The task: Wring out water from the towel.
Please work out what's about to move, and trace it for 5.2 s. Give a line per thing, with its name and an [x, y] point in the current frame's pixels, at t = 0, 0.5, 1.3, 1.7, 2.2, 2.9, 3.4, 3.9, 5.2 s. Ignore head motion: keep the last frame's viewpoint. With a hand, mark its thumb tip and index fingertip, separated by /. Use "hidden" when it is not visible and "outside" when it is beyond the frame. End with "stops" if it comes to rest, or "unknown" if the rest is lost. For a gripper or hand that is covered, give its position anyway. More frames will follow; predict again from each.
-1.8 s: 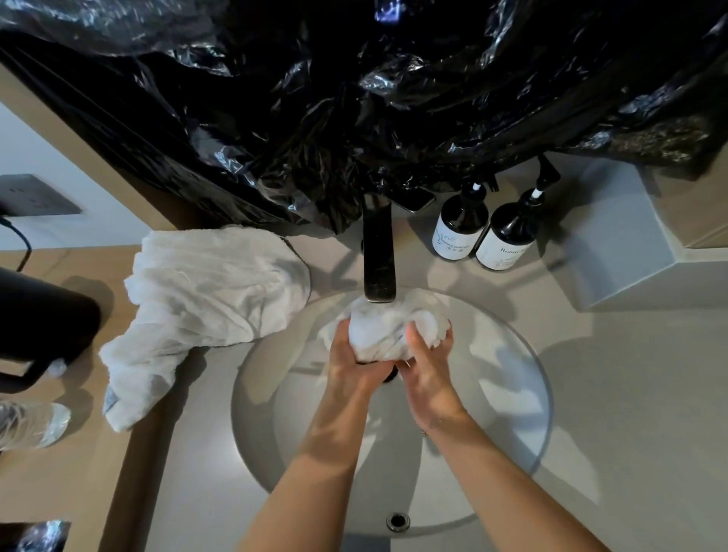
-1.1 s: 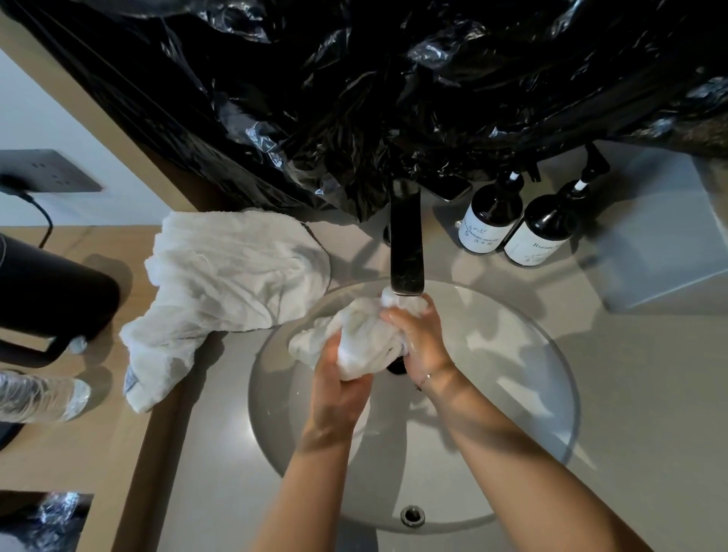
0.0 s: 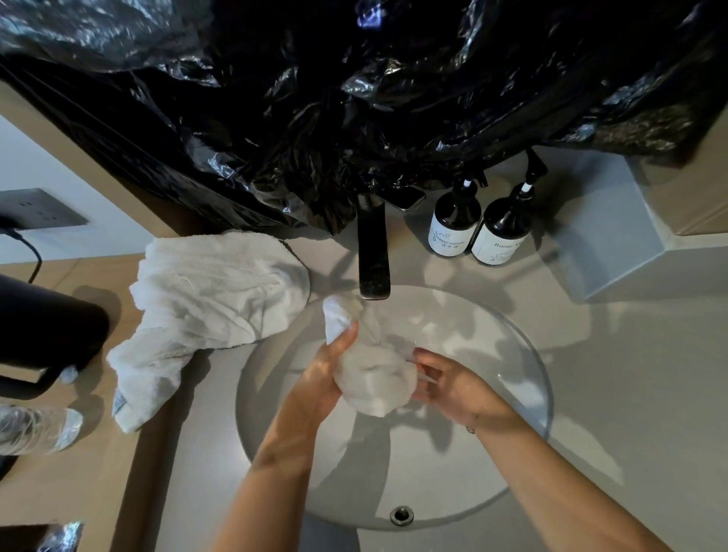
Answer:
wet white towel: [370, 364] [391, 360] [378, 372] [385, 360] [376, 358] [381, 368] [393, 343] [372, 348] [354, 413]
left hand: [356, 327]/[378, 331] [399, 294]/[407, 308] [363, 302]/[365, 331] [377, 296]/[387, 322] [363, 302]/[361, 318] [363, 305]/[363, 328] [411, 310]/[400, 313] [373, 295]/[371, 308] [313, 373]/[343, 374]
right hand: [412, 358]/[405, 353] [412, 288]/[387, 297] [380, 304]/[376, 321] [388, 305]/[385, 300] [371, 297]/[361, 315] [383, 307]/[380, 327] [420, 337]/[414, 327] [422, 256]/[413, 222] [426, 390]/[366, 381]

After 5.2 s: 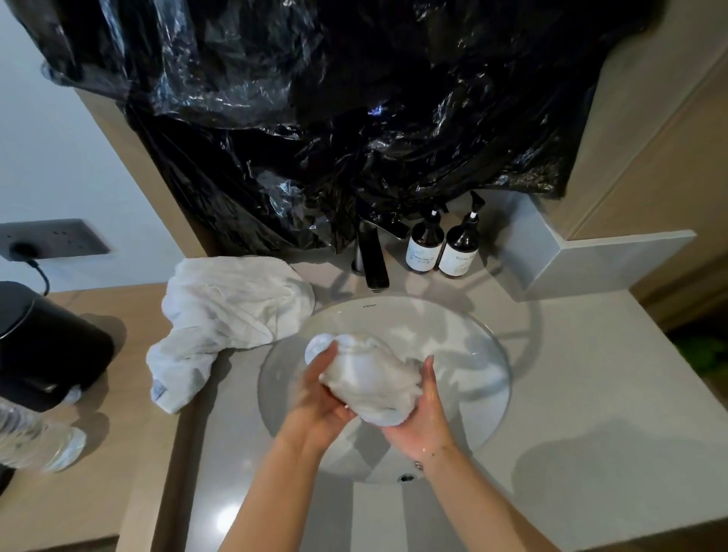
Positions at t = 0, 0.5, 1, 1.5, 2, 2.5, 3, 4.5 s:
wet white towel: [369, 379] [387, 378] [405, 358] [433, 335] [458, 277] [465, 267] [418, 343] [413, 364]
left hand: [338, 344]/[357, 351] [345, 366]/[357, 366] [383, 327]/[381, 318] [440, 284]/[425, 281] [444, 307]/[422, 272] [410, 355]/[405, 340] [403, 277]/[392, 259] [365, 356]/[398, 386]
right hand: [422, 355]/[375, 357] [418, 357]/[415, 357] [440, 370]/[449, 359] [443, 318]/[440, 327] [490, 136]/[477, 172] [578, 60]/[509, 114] [472, 305]/[471, 330] [413, 355]/[413, 330]

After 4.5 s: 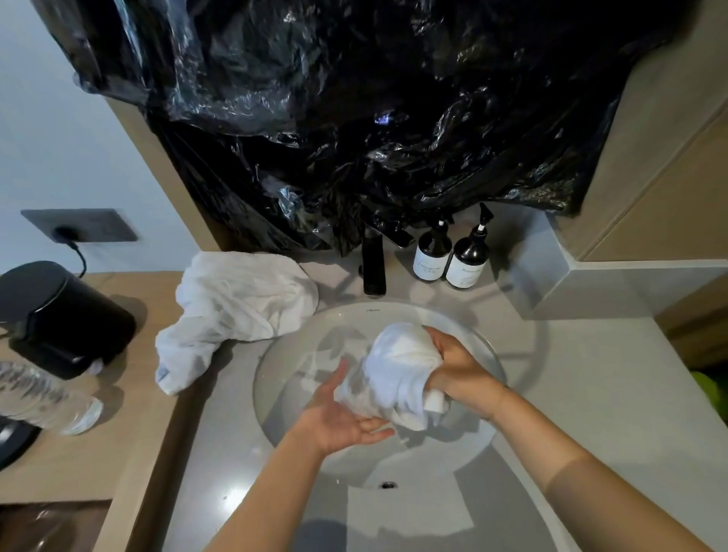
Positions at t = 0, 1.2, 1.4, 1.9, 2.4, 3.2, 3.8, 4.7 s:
wet white towel: [398, 373] [377, 336] [381, 345] [391, 346] [380, 333] [388, 368] [385, 414] [382, 370]
left hand: [356, 360]/[387, 393] [407, 272]/[399, 291] [394, 288]/[395, 293] [408, 324]/[407, 314] [361, 308]/[365, 292] [392, 397]/[380, 364] [351, 375]/[356, 364] [369, 417]/[389, 407]
right hand: [400, 364]/[402, 340] [401, 346]/[400, 340] [426, 312]/[422, 319] [422, 378]/[433, 291] [384, 355]/[394, 336] [412, 348]/[401, 335] [375, 392]/[372, 406] [426, 355]/[412, 350]

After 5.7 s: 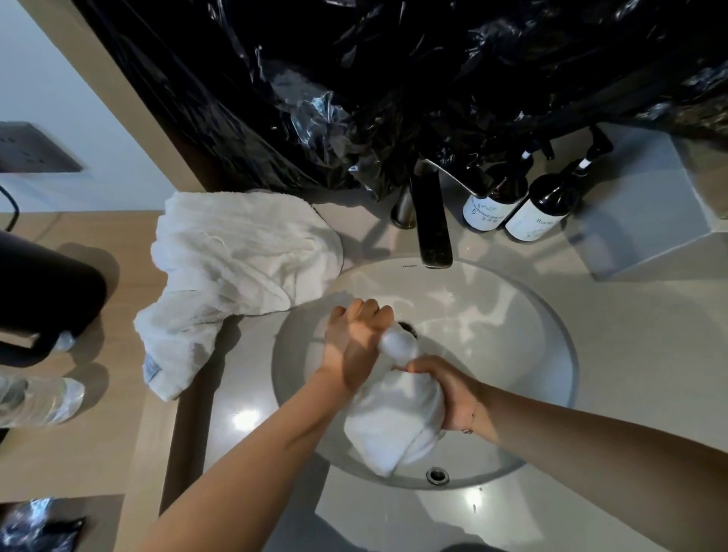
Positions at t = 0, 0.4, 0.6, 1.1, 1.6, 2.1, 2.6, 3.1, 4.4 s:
wet white towel: [395, 407] [396, 411] [404, 412] [386, 413] [433, 382] [461, 378] [478, 343] [461, 372] [437, 377]
left hand: [367, 341]/[378, 334] [364, 359]/[382, 338] [373, 350]/[380, 336] [367, 372]/[370, 351] [399, 350]/[393, 322] [441, 361]/[441, 343] [487, 368]/[471, 330] [440, 455]/[446, 380] [386, 330]/[389, 333]
right hand: [406, 376]/[392, 386] [410, 389]/[396, 397] [411, 396]/[394, 401] [389, 379]/[387, 395] [424, 385]/[411, 375] [463, 390]/[457, 344] [460, 363]/[487, 317] [482, 346]/[474, 325] [440, 369]/[435, 369]

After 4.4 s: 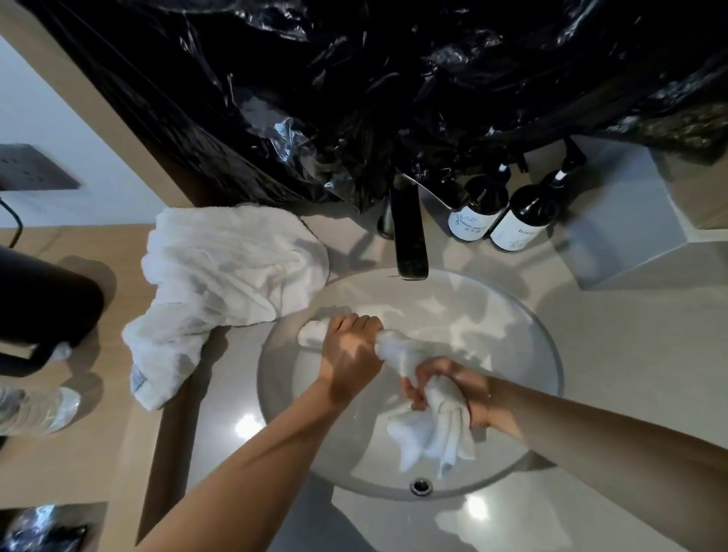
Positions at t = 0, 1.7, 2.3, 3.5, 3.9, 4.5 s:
wet white towel: [421, 387] [446, 392] [461, 346] [453, 378] [373, 397] [391, 391]
left hand: [372, 340]/[374, 342] [411, 375]/[416, 376] [450, 385]/[441, 353] [482, 412]/[478, 398] [435, 414]/[425, 413] [437, 397]/[415, 376]
right hand: [424, 379]/[419, 379] [440, 396]/[437, 388] [486, 382]/[531, 302] [477, 290]/[467, 315] [435, 344]/[441, 343] [435, 335]/[474, 317]

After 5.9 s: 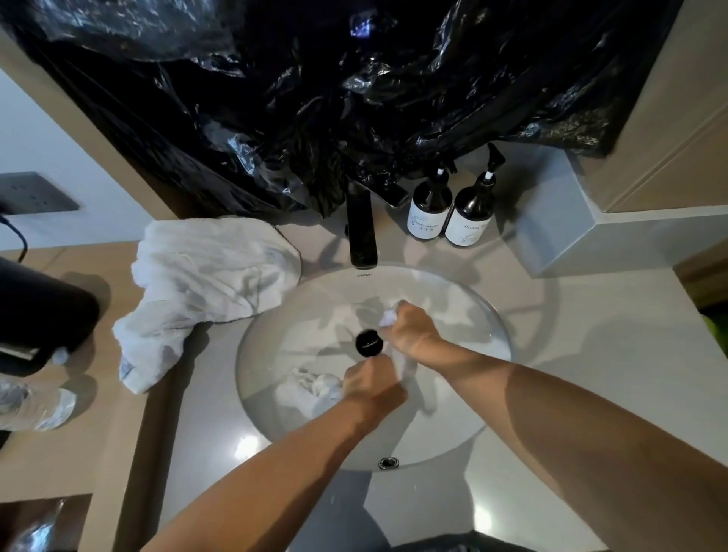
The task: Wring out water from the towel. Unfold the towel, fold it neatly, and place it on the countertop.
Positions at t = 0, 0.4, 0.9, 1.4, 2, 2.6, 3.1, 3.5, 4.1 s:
wet white towel: [330, 387] [327, 396] [385, 366] [405, 377] [482, 419] [609, 374] [605, 381] [577, 367] [669, 359]
left hand: [396, 378]/[392, 375] [393, 396]/[386, 386] [400, 394]/[385, 378] [417, 311]/[441, 326] [491, 394]/[498, 379] [624, 324]/[626, 316] [611, 328]/[608, 317] [601, 307]/[604, 294] [662, 307]/[643, 295]
right hand: [382, 328]/[392, 320] [390, 338]/[395, 340] [379, 329]/[395, 322] [430, 355]/[428, 380] [570, 347]/[561, 401] [677, 376]/[705, 344] [720, 359]/[695, 363] [665, 361]/[656, 374] [659, 387]/[636, 367]

